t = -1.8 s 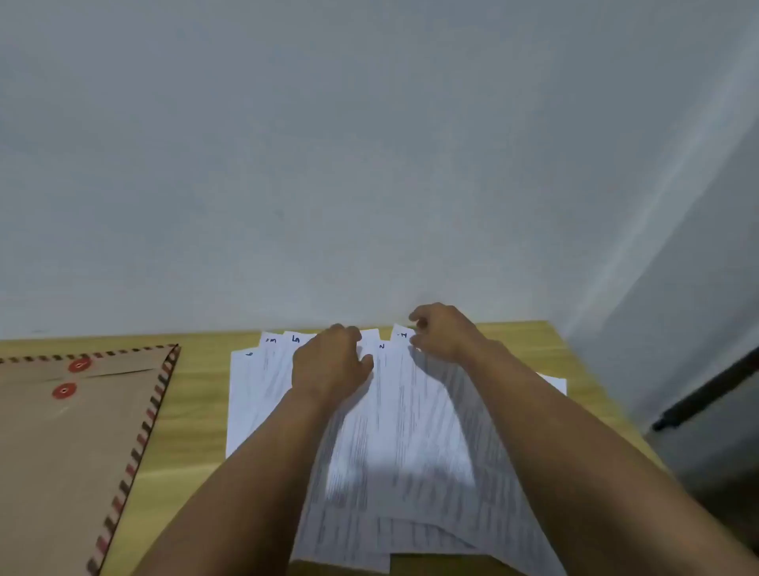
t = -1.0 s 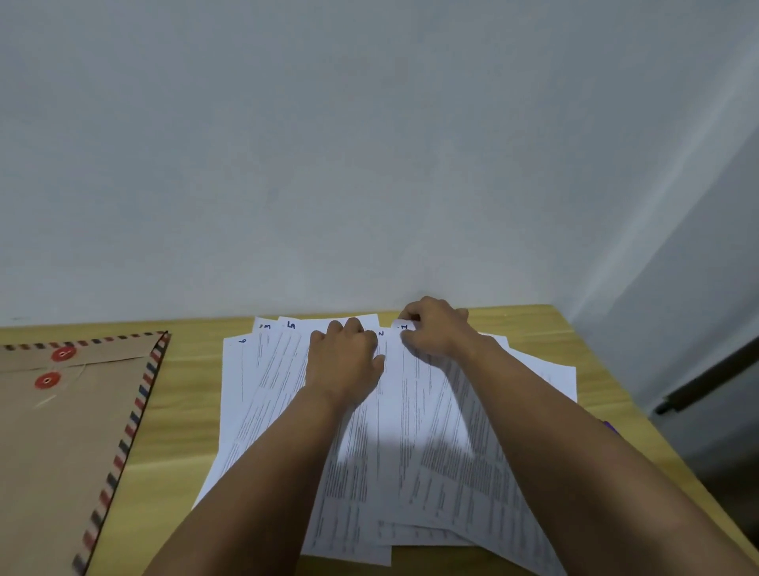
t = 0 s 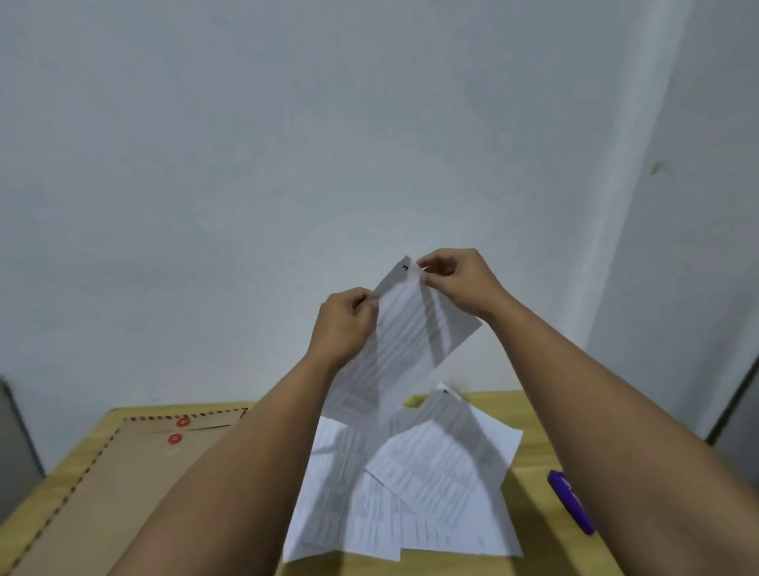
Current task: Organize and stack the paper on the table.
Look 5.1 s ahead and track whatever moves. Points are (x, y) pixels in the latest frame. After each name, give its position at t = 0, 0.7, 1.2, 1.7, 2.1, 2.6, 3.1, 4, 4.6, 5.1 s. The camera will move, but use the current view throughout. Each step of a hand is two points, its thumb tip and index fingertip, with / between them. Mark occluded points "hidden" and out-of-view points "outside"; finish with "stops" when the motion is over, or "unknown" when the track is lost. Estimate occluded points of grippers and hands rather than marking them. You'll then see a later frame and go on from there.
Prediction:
printed sheet numbered 1: (397, 350) (316, 462) (298, 478) (297, 472) (294, 425) (309, 403) (315, 402) (353, 419) (262, 451) (232, 468)
printed sheet numbered 2: (457, 528) (457, 528) (412, 469) (404, 434) (384, 375) (370, 355) (335, 362) hidden hidden hidden
printed sheet numbered 3: (350, 505) (350, 505) (350, 505) (350, 505) (350, 505) (350, 505) (350, 505) (350, 505) (350, 505) (335, 481)
left hand: (370, 303)/(381, 312) (298, 370)/(320, 347) (283, 405)/(305, 384) (281, 396)/(305, 371) (278, 360)/(305, 329) (289, 331)/(313, 302) (299, 317)/(305, 327) (327, 346)/(340, 318) (243, 389)/(262, 360) (209, 406)/(236, 375)
right hand: (422, 276)/(415, 272) (399, 366)/(389, 359) (390, 421)/(390, 405) (397, 384)/(393, 388) (398, 321)/(391, 323) (365, 287)/(361, 286) (343, 296)/(339, 294) (383, 333)/(380, 317) (363, 412)/(362, 397) (336, 430)/(343, 393)

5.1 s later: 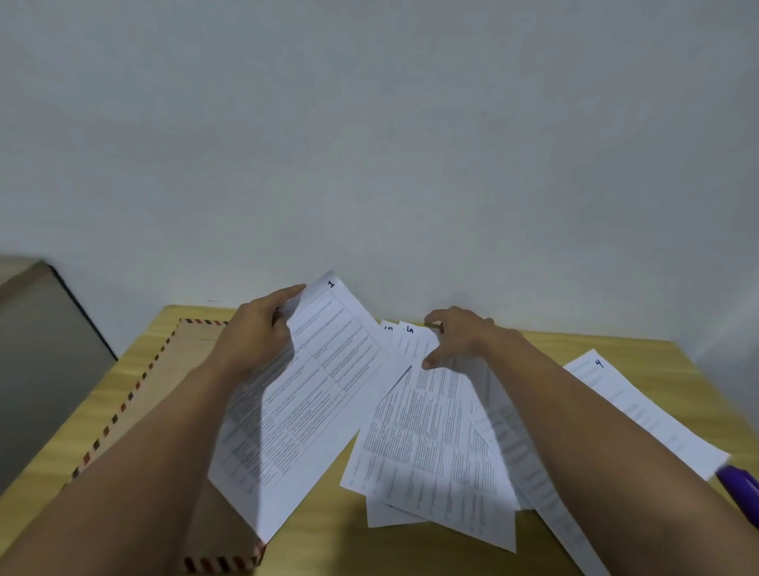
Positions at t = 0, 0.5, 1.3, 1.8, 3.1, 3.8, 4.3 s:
printed sheet numbered 1: (302, 398) (295, 407) (286, 418) (289, 414) (370, 379) (397, 334) (411, 345)
printed sheet numbered 3: (433, 439) (426, 433) (426, 442) (419, 406) hidden hidden hidden
left hand: (272, 323)/(303, 287) (266, 331)/(295, 294) (258, 337)/(291, 297) (262, 323)/(299, 276) (313, 237)/(394, 144) (352, 225)/(347, 237) (374, 244)/(390, 160)
right hand: (423, 365)/(428, 319) (393, 328)/(390, 316) (388, 338)/(386, 331) (411, 279)/(407, 285) (471, 128)/(455, 138) (468, 180)/(467, 136) (512, 222)/(503, 175)

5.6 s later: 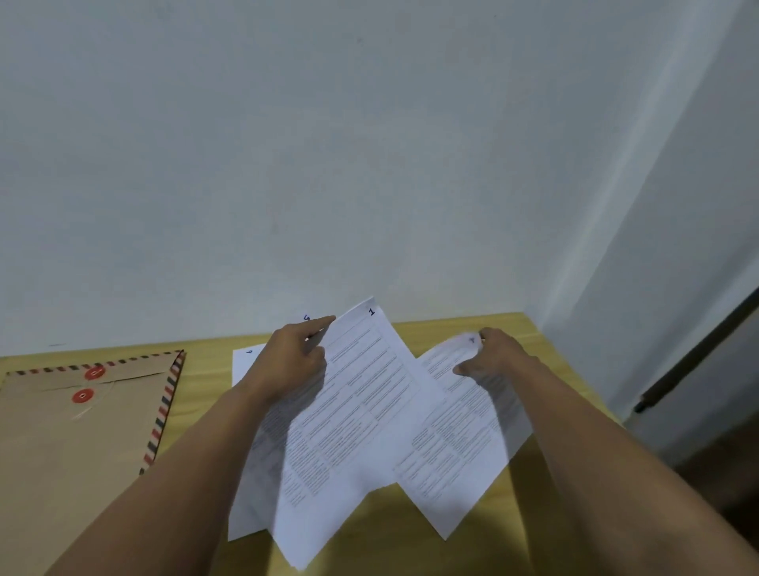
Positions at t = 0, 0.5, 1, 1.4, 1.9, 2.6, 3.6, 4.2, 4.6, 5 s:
printed sheet numbered 1: (338, 425) (342, 438) (333, 431) (312, 418) (285, 417) (240, 454) (234, 448) (215, 412) (202, 413) (186, 417)
printed sheet numbered 4: (463, 433) (458, 419) (431, 327) (426, 327) hidden hidden hidden hidden hidden hidden
printed sheet numbered 5: (306, 323) (306, 323) hidden hidden hidden (330, 363) (322, 342) (323, 326) hidden hidden
left hand: (313, 350)/(331, 317) (317, 355)/(355, 329) (299, 341)/(338, 304) (268, 319)/(286, 277) (246, 315)/(240, 319) (186, 387)/(212, 346) (203, 362)/(219, 365) (152, 312)/(166, 320) (132, 302)/(132, 291) (133, 318)/(150, 256)
right hand: (450, 374)/(472, 352) (479, 340)/(477, 352) (413, 282)/(415, 301) (379, 277)/(377, 298) (335, 285)/(318, 261) (334, 347)/(341, 321) (313, 306)/(307, 307) (286, 268)/(280, 270) (264, 284)/(259, 262) (261, 287)/(242, 257)

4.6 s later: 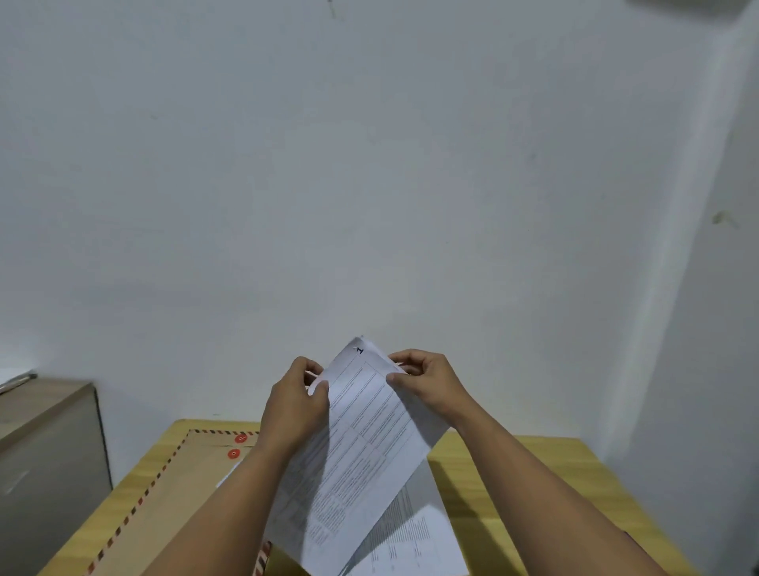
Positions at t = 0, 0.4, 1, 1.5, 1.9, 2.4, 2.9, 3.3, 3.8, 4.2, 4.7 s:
printed sheet numbered 1: (346, 457) (333, 461) (311, 506) (306, 523) (302, 526) (309, 509) (315, 514) (351, 484) (382, 459) (394, 461) (398, 465)
printed sheet numbered 6: (413, 528) (413, 528) (413, 528) (391, 509) (383, 509) (392, 526) (395, 516) (420, 399) hidden hidden hidden
left hand: (322, 382)/(323, 376) (314, 392)/(328, 358) (293, 439)/(312, 409) (282, 458)/(305, 431) (284, 458)/(309, 434) (290, 444)/(321, 410) (300, 437)/(320, 412) (334, 402)/(353, 375) (353, 378)/(370, 359) (368, 368)/(367, 370) (375, 373)/(386, 324)
right hand: (389, 380)/(386, 366) (384, 382)/(375, 363) (369, 429)/(372, 413) (369, 464)/(372, 439) (367, 458)/(370, 443) (386, 475)/(383, 445) (413, 456)/(418, 453) (428, 392)/(422, 395) (442, 384)/(438, 381) (446, 374)/(441, 350) (449, 370)/(443, 351)

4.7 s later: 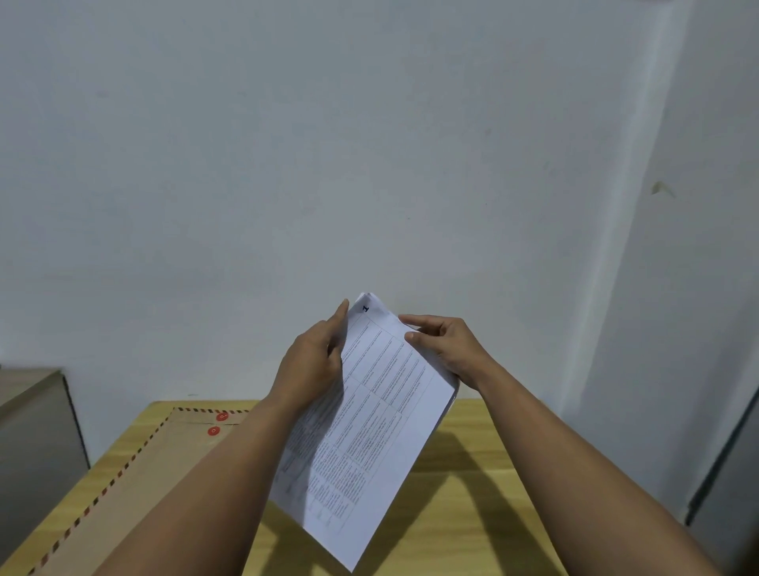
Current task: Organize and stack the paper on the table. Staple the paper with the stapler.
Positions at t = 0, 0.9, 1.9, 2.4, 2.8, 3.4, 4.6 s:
printed sheet numbered 1: (359, 424) (404, 411) (404, 395) (407, 402) (392, 406) (400, 433) (389, 511)
purple stapler: (591, 502) (591, 502) (591, 502) (591, 502) hidden hidden (501, 453)
left hand: (336, 342)/(345, 296) (356, 363)/(360, 368) (358, 368)/(363, 368) (359, 376)/(365, 383) (353, 349)/(349, 367) (387, 360)/(386, 370) (405, 433)/(428, 419)
right hand: (406, 337)/(400, 319) (440, 374)/(442, 359) (438, 371)/(438, 360) (440, 385)/(438, 373) (451, 363)/(452, 354) (427, 343)/(428, 356) (506, 433)/(508, 443)

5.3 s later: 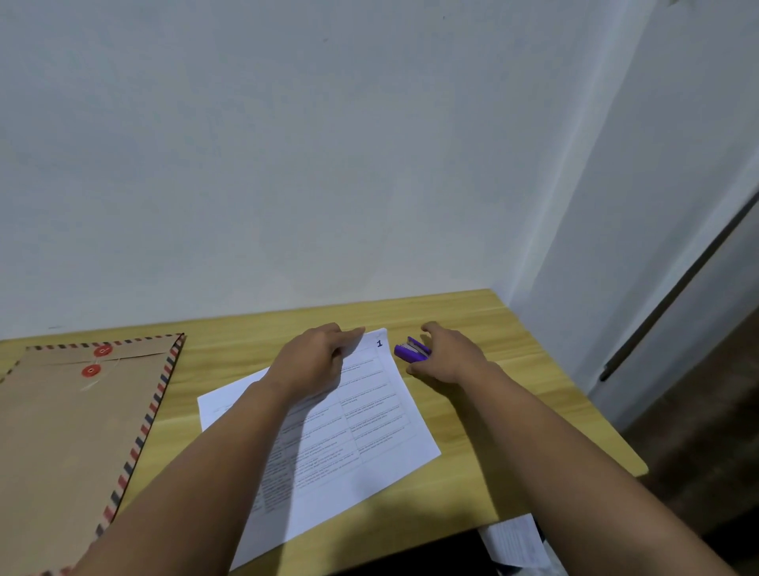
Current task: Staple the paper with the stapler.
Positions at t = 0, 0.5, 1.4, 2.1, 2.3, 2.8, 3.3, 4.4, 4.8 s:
printed sheet numbered 1: (323, 437) (312, 442) (309, 431) (312, 429) (316, 430) (321, 428) (322, 427) (325, 426) (327, 423)
purple stapler: (417, 352) (421, 343) (413, 360) (417, 361) (417, 362) (416, 356) (417, 353) (515, 394) hidden
left hand: (326, 352)/(346, 349) (321, 354)/(346, 350) (324, 347)/(360, 333) (328, 349)/(356, 345) (331, 352)/(357, 351) (338, 350)/(377, 335) (339, 349)/(372, 341) (347, 345)/(371, 345) (345, 343)/(369, 341)
right hand: (407, 372)/(424, 333) (411, 339)/(416, 341) (397, 368)/(391, 354) (405, 368)/(396, 354) (401, 372)/(395, 356) (398, 357)/(395, 347) (399, 352)/(400, 347) (482, 385)/(508, 375) (404, 341)/(403, 334)

